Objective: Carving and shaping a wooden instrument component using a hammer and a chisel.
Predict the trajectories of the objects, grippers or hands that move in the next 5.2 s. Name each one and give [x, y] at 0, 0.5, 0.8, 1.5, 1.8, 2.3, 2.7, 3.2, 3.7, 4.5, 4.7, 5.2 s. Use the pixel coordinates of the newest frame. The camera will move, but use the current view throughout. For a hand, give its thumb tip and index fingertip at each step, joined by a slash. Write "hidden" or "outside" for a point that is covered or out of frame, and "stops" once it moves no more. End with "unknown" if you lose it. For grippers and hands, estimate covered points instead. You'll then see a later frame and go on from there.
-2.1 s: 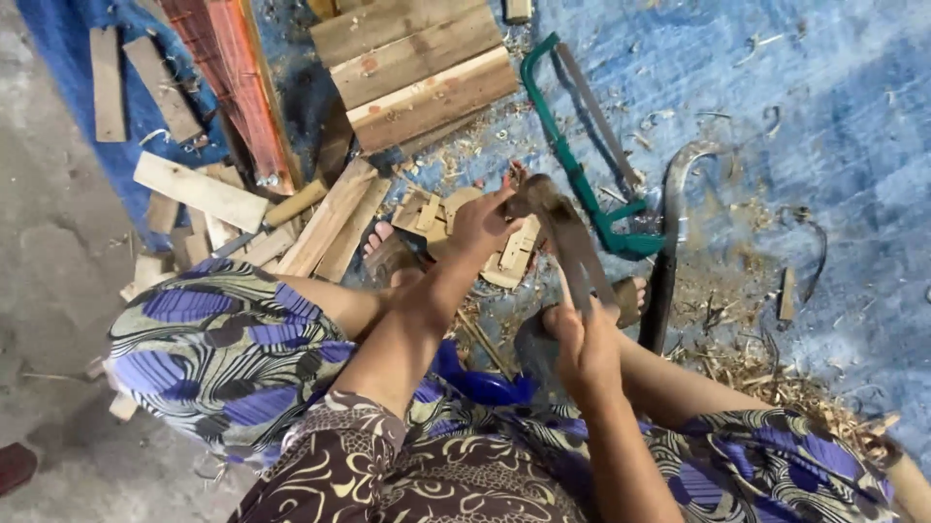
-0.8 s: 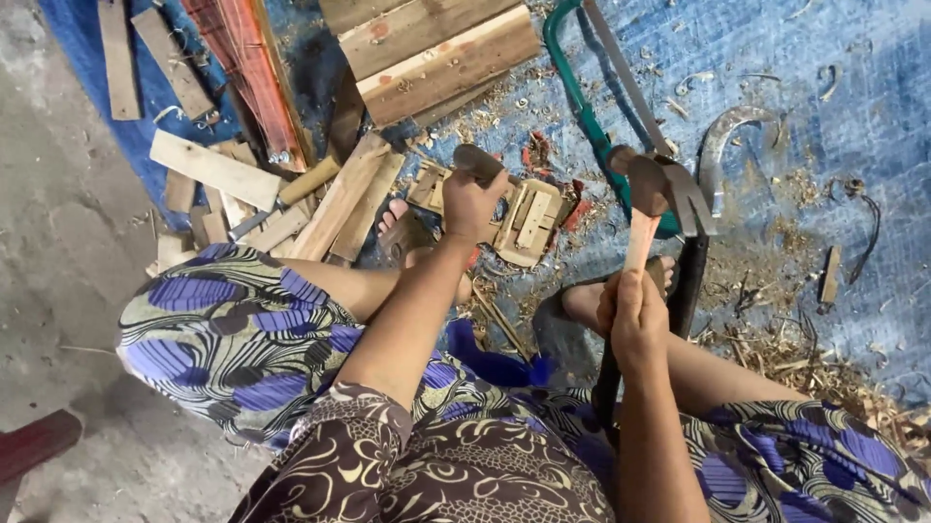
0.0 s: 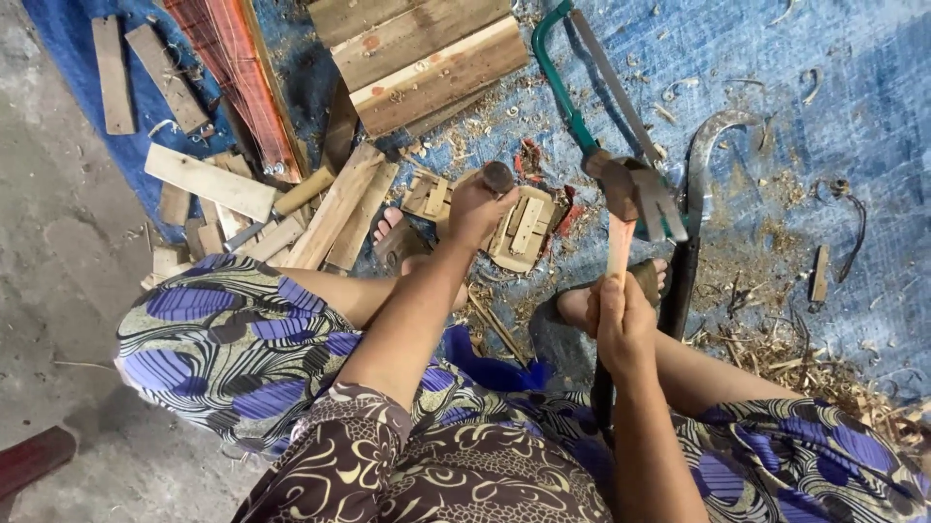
claw hammer with wooden handle: [617, 264] [577, 258] [603, 255] [555, 275] [550, 275] [551, 275] [551, 276] [550, 275] [577, 250] [583, 245] [596, 253] [559, 269]
wood-handled chisel: [492, 187] [513, 194] [522, 186] [461, 176] [478, 174] [489, 179] [494, 187] [494, 188] [505, 182] [521, 184] [522, 190] [532, 259]
left hand: [520, 192]/[504, 191] [540, 200]/[524, 175] [538, 198]/[524, 181] [477, 176]/[466, 190] [504, 176]/[487, 185] [517, 178]/[507, 180] [524, 189]/[505, 190] [528, 184]/[506, 186] [526, 195]/[513, 178] [512, 165]/[519, 173] [532, 196]/[531, 179] [528, 233]/[531, 232]
right hand: [620, 278]/[591, 295] [581, 276]/[584, 302] [576, 295]/[588, 282] [548, 272]/[541, 300] [539, 277]/[536, 300] [541, 278]/[538, 298] [539, 277]/[538, 298] [541, 278]/[538, 298] [562, 266]/[559, 276] [583, 277]/[578, 251] [588, 272]/[571, 294] [551, 271]/[547, 292]

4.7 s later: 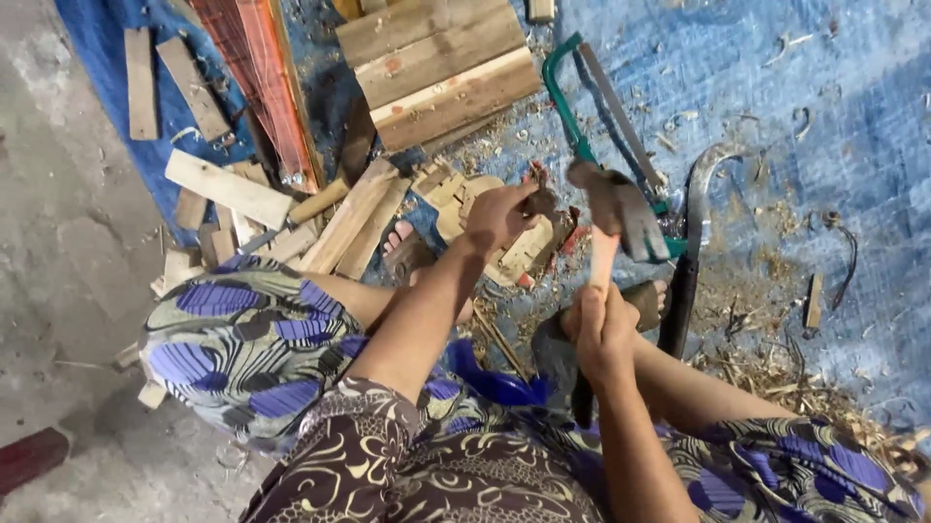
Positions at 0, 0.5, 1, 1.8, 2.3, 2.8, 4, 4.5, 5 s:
claw hammer with wooden handle: [601, 270] [562, 285] [560, 288] [557, 287] [558, 288] [562, 285] [580, 287] [634, 306] [635, 289]
wood-handled chisel: [529, 206] [536, 274] [486, 208] [493, 198] [499, 202] [508, 214] [534, 228] [528, 262] [489, 216]
left hand: [539, 212]/[538, 195] [533, 248]/[536, 247] [514, 216]/[492, 213] [525, 196]/[507, 200] [528, 206]/[516, 208] [534, 213]/[521, 214] [547, 233]/[539, 228] [522, 249]/[519, 249] [511, 224]/[501, 218]
right hand: [593, 288]/[575, 309] [553, 286]/[549, 307] [543, 291]/[539, 312] [545, 292]/[542, 311] [549, 292]/[543, 312] [551, 288]/[547, 307] [570, 306]/[569, 314] [628, 324]/[597, 333] [623, 303]/[602, 317]

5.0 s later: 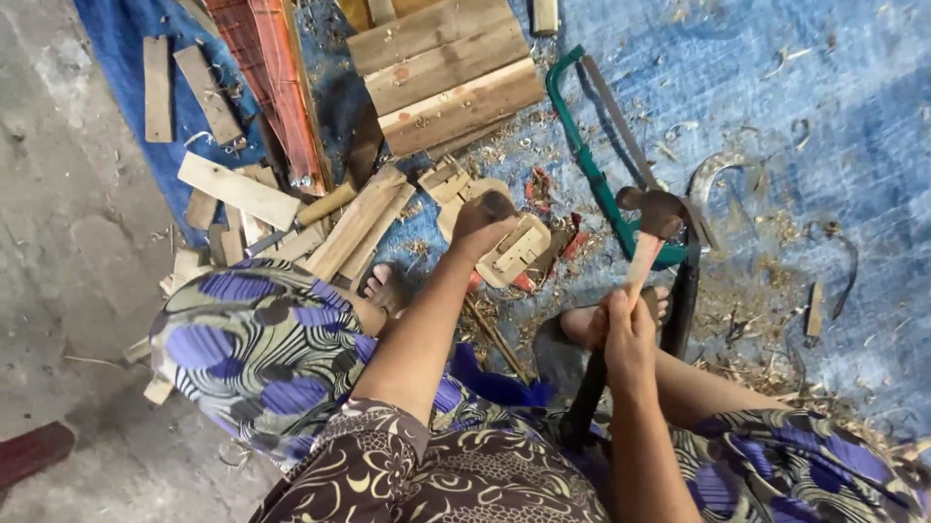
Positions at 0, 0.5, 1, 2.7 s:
claw hammer with wooden handle: [637, 279] [631, 282] [619, 282] [600, 283]
right hand: [626, 293]/[606, 307] [618, 292]/[600, 306] [604, 294]/[590, 317] [578, 292]/[574, 300]

